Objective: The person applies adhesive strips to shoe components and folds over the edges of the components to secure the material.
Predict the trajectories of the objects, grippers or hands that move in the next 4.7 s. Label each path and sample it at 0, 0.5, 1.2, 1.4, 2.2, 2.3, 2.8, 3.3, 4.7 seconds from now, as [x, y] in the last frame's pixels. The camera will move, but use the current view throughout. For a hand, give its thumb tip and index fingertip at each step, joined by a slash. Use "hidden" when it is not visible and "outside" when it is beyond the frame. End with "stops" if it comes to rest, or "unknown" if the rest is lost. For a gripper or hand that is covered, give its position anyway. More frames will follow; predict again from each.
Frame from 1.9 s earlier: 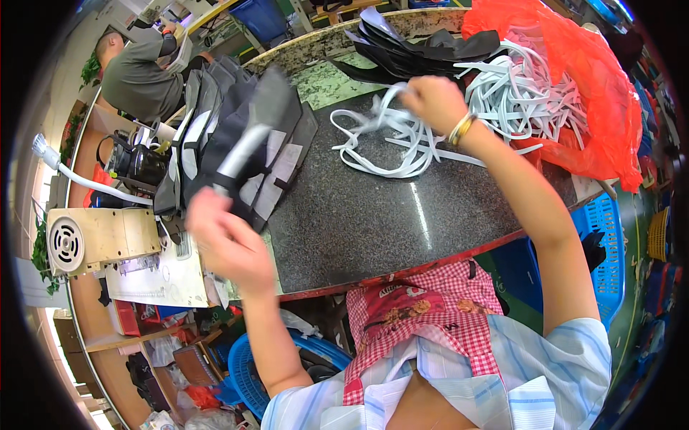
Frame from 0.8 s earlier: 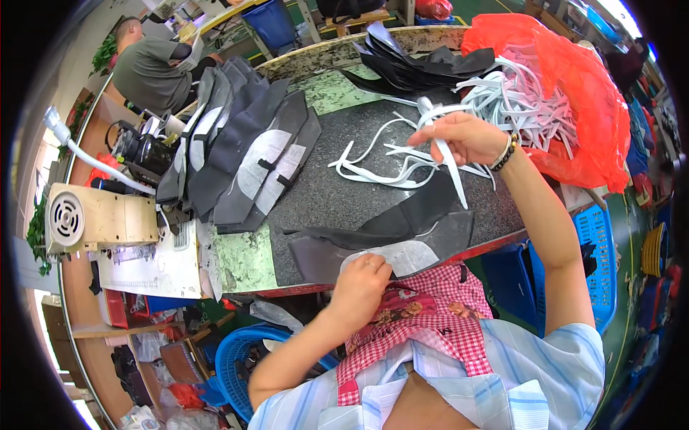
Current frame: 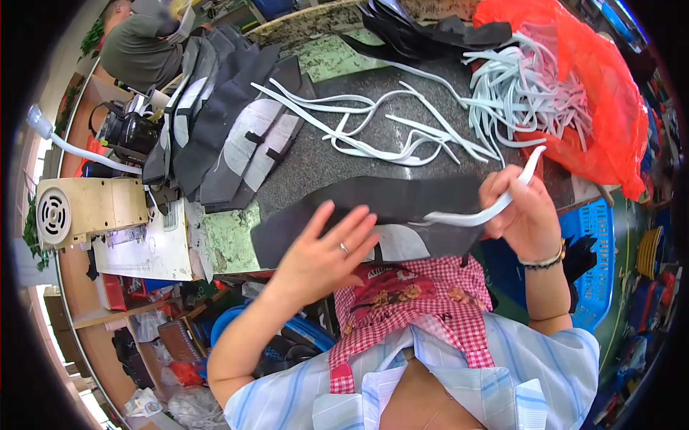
black and grey shoe component: [382, 215] [395, 212] [400, 211] [398, 210] [406, 207] [404, 209] [395, 217] [394, 232] [384, 227]
white adhesive strip: [497, 206] [434, 235] [399, 225] [402, 225] [401, 222] [400, 224] [397, 222] [367, 234] [360, 222]
left hand: [354, 264]/[372, 219] [384, 251]/[384, 227] [355, 236]/[348, 241] [410, 258]/[399, 240] [402, 254]/[413, 225] [411, 261]/[415, 225] [428, 230]/[428, 207] [434, 246]/[441, 224] [352, 259]/[344, 224]
right hand: [510, 182]/[488, 191] [433, 232]/[416, 230] [416, 222]/[425, 215] [419, 223]/[428, 214] [462, 208]/[476, 183] [460, 212]/[473, 187] [468, 234]/[464, 207] [485, 213]/[467, 189] [384, 227]/[377, 205]

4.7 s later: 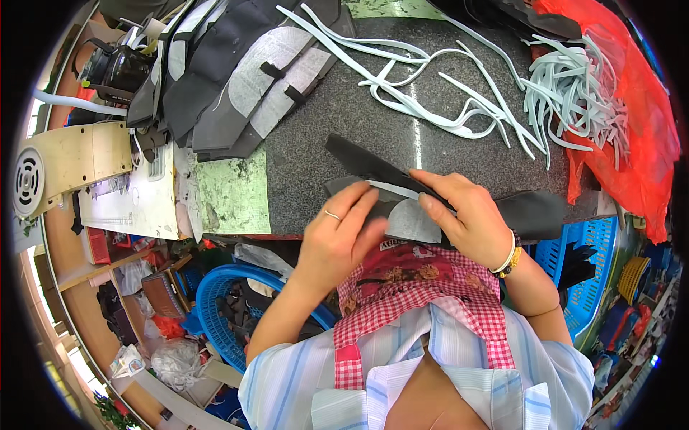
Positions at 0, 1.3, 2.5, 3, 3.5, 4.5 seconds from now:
black and grey shoe component: [425, 202] [443, 219] [426, 211] [433, 214] [484, 190] [484, 198]
left hand: [374, 229]/[374, 189] [350, 176]/[332, 179] [415, 245]/[433, 226] [390, 230]/[402, 210] [363, 220]/[384, 196] [365, 210]/[386, 203]
right hand: [425, 202]/[417, 173] [402, 250]/[394, 216] [473, 251]/[455, 227] [468, 254]/[457, 231] [435, 242]/[430, 216] [415, 253]/[406, 218]

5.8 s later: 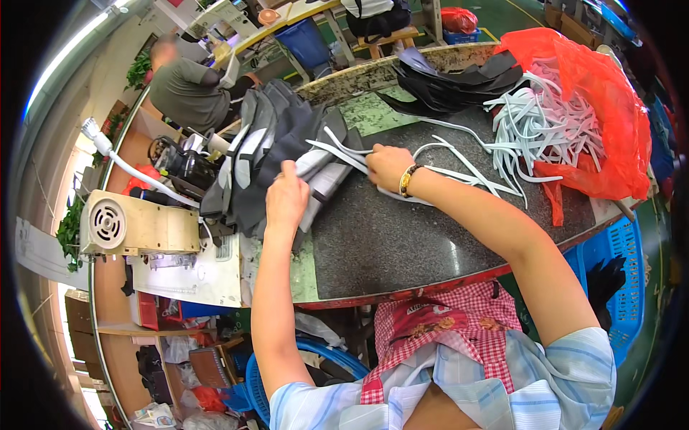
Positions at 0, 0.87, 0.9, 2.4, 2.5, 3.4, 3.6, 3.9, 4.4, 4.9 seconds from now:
black and grey shoe component: [305, 170] [403, 254] [392, 256] [423, 254] [421, 253] [426, 254] [422, 255] [415, 257] [405, 266] [407, 267]
white adhesive strip: [364, 168] [441, 218] [446, 226] [422, 255] [423, 254] [427, 253] [422, 251] [422, 252] [386, 261] [383, 261]
left hand: [293, 178]/[285, 169] [438, 282]/[436, 266] [433, 276]/[428, 263] [432, 290]/[433, 272] [433, 292]/[437, 271] [431, 285]/[441, 255] [421, 287]/[432, 258] [442, 266]/[444, 223] [445, 276]/[455, 258] [448, 281]/[456, 262]
right hand: [371, 175]/[376, 164] [444, 227]/[428, 225] [441, 242]/[427, 238] [459, 250]/[460, 242] [477, 245]/[478, 235] [477, 243]/[480, 230] [480, 239]/[487, 218] [485, 259]/[483, 239] [502, 246]/[495, 237] [481, 284]/[463, 244]

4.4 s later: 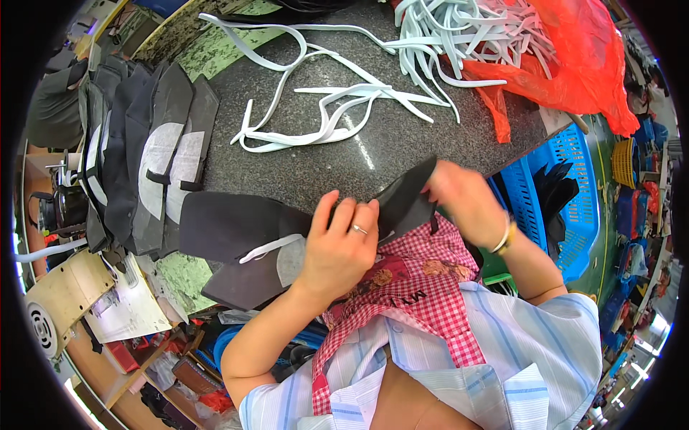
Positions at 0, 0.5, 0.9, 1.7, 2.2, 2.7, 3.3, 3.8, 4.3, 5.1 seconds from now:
black and grey shoe component: [307, 231] [309, 232] [321, 229] [331, 237] [342, 235] [324, 237] [327, 227] outside [289, 157] [361, 190]
white adhesive strip: [274, 245] [273, 244] [260, 233] hidden hidden hidden hidden hidden hidden hidden
left hand: [363, 230]/[370, 204] [368, 234]/[373, 208] [310, 264]/[307, 238] [283, 267]/[264, 248] [240, 231]/[232, 236] [315, 274]/[311, 246] [330, 264]/[334, 242] [175, 179]/[144, 167] [242, 214]/[265, 206] [258, 221]/[250, 226]
right hand: [433, 177]/[421, 163] [413, 233]/[377, 189] [370, 253]/[334, 226] [318, 269]/[292, 246] [327, 285]/[288, 255] [373, 259]/[343, 243] [374, 259]/[351, 247] outside [349, 230]/[320, 214] [325, 254]/[295, 226]

